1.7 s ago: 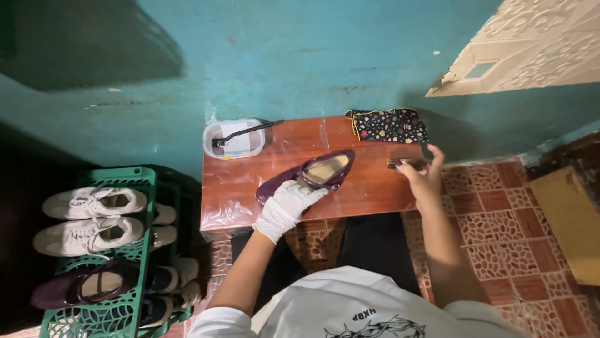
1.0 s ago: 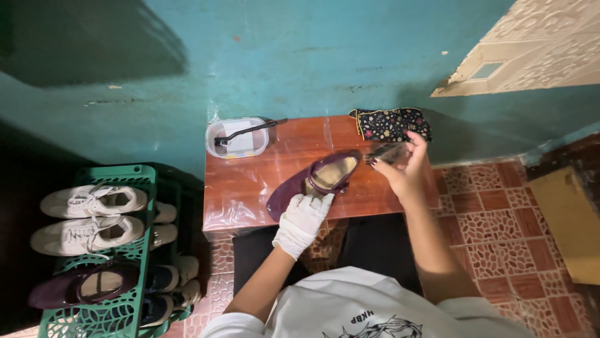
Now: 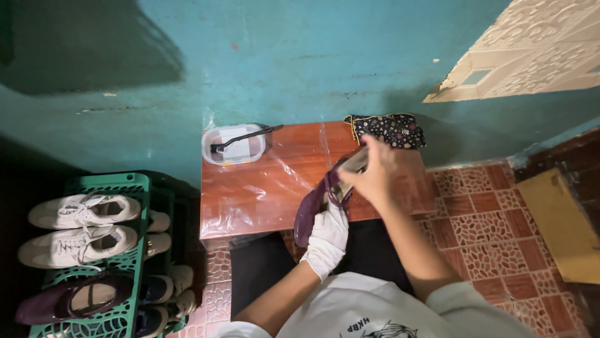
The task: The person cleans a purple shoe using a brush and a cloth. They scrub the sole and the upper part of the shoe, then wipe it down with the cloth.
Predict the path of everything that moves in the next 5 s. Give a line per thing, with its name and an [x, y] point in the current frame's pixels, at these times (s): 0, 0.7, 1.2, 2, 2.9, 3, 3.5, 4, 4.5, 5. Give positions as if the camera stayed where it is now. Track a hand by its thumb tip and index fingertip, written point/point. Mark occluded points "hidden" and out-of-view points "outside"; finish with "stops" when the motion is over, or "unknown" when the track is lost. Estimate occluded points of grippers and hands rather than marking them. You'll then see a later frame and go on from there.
purple strap shoe: [323, 194] [330, 195] [333, 192] [329, 196] [327, 194] [328, 194] [315, 189] stops
wooden shoe brush: [354, 161] [366, 157] [370, 151] [371, 169] [382, 168] [393, 165] [413, 169] [379, 161] [370, 170] [373, 175]
left hand: [342, 215]/[342, 212] [342, 218]/[343, 209] [343, 217]/[345, 207] [343, 217]/[344, 207] [339, 218]/[340, 215] [339, 215]/[339, 213] [331, 212]/[329, 212] [324, 215]/[325, 208] [329, 213]/[327, 207] [328, 213]/[327, 206]
right hand: [340, 173]/[362, 136] [350, 168]/[375, 133] [353, 157]/[378, 130] [355, 182]/[383, 147] [364, 182]/[400, 151] [376, 173]/[414, 153] [393, 172]/[438, 159] [361, 167]/[395, 145] [356, 187]/[386, 153] [358, 189]/[391, 160]

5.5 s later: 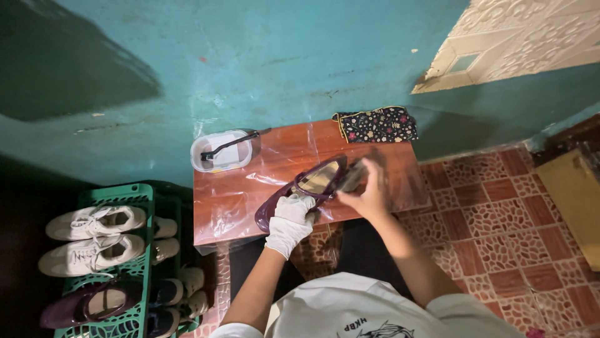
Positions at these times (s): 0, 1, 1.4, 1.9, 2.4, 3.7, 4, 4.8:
purple strap shoe: [300, 188] [300, 188] [300, 189] [303, 194] [311, 193] [322, 198] [321, 195] [329, 194]
wooden shoe brush: [353, 177] [360, 169] [347, 177] [367, 170] [366, 182] [396, 187] [405, 178] [365, 178]
left hand: [314, 213]/[314, 209] [314, 213]/[313, 211] [313, 213]/[313, 211] [319, 217]/[321, 218] [319, 207]/[320, 203] [326, 179]/[326, 172] [308, 167]/[306, 169] [303, 179]/[291, 147]
right hand: [340, 192]/[365, 160] [348, 184]/[376, 158] [336, 194]/[360, 162] [353, 182]/[388, 152] [389, 177]/[375, 161] [389, 198]/[396, 186] [400, 184]/[407, 174] [364, 182]/[369, 168]

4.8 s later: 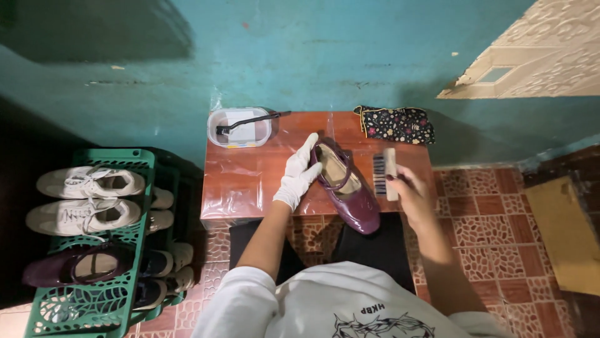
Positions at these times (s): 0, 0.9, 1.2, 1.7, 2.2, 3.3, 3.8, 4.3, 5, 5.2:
wooden shoe brush: [386, 174] [331, 158] [334, 160] [334, 159] [381, 154] [375, 167] [375, 164] [385, 162] stops
left hand: [321, 167]/[314, 133] [335, 182]/[315, 134] [336, 183]/[317, 137] [336, 184]/[319, 140] [332, 190]/[317, 136] [353, 180]/[338, 165] [359, 176]/[326, 154] [343, 179]/[337, 159] [346, 178]/[342, 175] [345, 178]/[339, 175]
right hand: [386, 177]/[391, 165] [331, 168]/[326, 157] [337, 174]/[329, 163] [334, 172]/[330, 152] [388, 159]/[391, 139] [368, 170]/[374, 169] [369, 173]/[377, 169] [376, 165]/[384, 163] [378, 171]/[387, 158] [378, 171]/[387, 158]

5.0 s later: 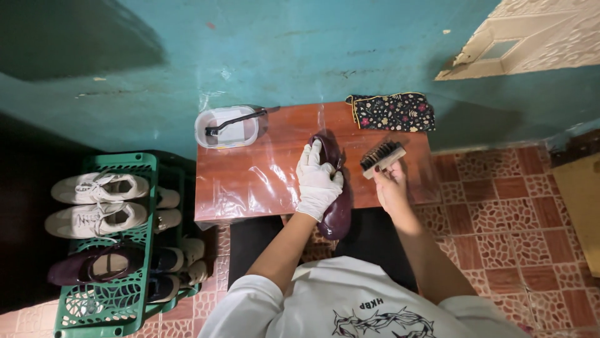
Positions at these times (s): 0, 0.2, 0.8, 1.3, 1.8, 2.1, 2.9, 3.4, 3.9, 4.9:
purple strap shoe: [337, 188] [339, 188] [338, 187] [339, 187] [341, 189] [343, 185] [347, 190] [342, 178] [344, 183] [331, 154]
wooden shoe brush: [382, 159] [383, 159] [382, 159] [382, 159] [382, 158] [383, 158] [346, 166] [328, 164] [327, 167] [229, 126]
left hand: [339, 175]/[334, 172] [337, 175]/[331, 171] [336, 175]/[330, 171] [336, 172]/[330, 170] [345, 163]/[337, 166] [345, 162]/[341, 164] [319, 164]/[313, 144] [322, 175]/[307, 149] [323, 174]/[306, 147] [315, 179]/[311, 168]
right hand: [374, 165]/[384, 150] [374, 165]/[383, 150] [373, 166]/[384, 149] [373, 166]/[383, 149] [373, 166]/[383, 150] [373, 163]/[381, 150] [349, 182]/[352, 158] [335, 178]/[332, 159] [337, 179]/[325, 172] [237, 126]/[234, 132]

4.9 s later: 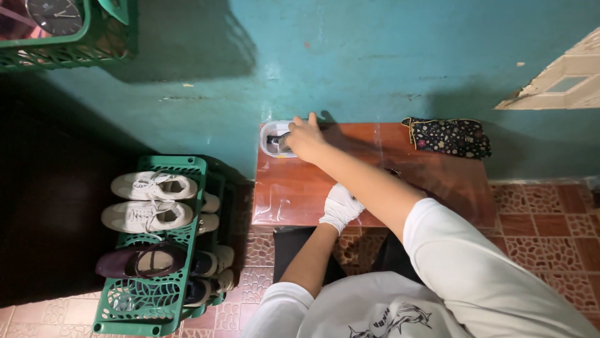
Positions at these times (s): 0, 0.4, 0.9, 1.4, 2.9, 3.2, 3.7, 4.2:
purple strap shoe: [386, 177] [389, 178] [394, 182] [384, 203] [408, 206] [415, 208] [411, 202] [414, 199]
wooden shoe brush: [288, 142] [302, 142] [303, 139] [327, 134] [386, 193] [379, 194] [381, 198] [378, 194]
left hand: [368, 200]/[364, 189] [370, 198]/[363, 193] [370, 198]/[364, 194] [369, 198]/[364, 183] [379, 216]/[372, 178] [381, 217]/[369, 178] [383, 217]/[370, 173] [386, 215]/[372, 179]
right hand: [296, 143]/[291, 148] [312, 144]/[303, 139] [314, 143]/[306, 135] [336, 138]/[330, 123] [396, 213]/[381, 196] [388, 215]/[374, 195] [390, 210]/[374, 199] [386, 209]/[372, 195]

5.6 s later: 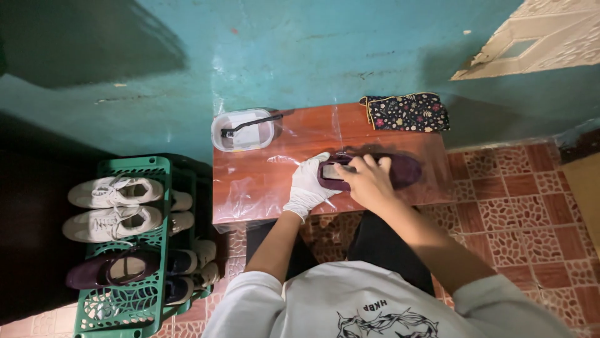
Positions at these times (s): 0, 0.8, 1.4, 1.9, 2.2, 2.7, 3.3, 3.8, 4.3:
wooden shoe brush: [339, 171] [342, 172] [345, 171] [351, 169] [343, 172] [394, 151] [376, 158] [369, 173] [354, 170]
right hand: [352, 186]/[339, 171] [350, 186]/[335, 177] [343, 187]/[333, 177] [365, 188]/[350, 170] [348, 188]/[334, 175] [410, 160]/[395, 146] [383, 177]/[371, 161] [382, 177]/[367, 181] [369, 177]/[360, 179]

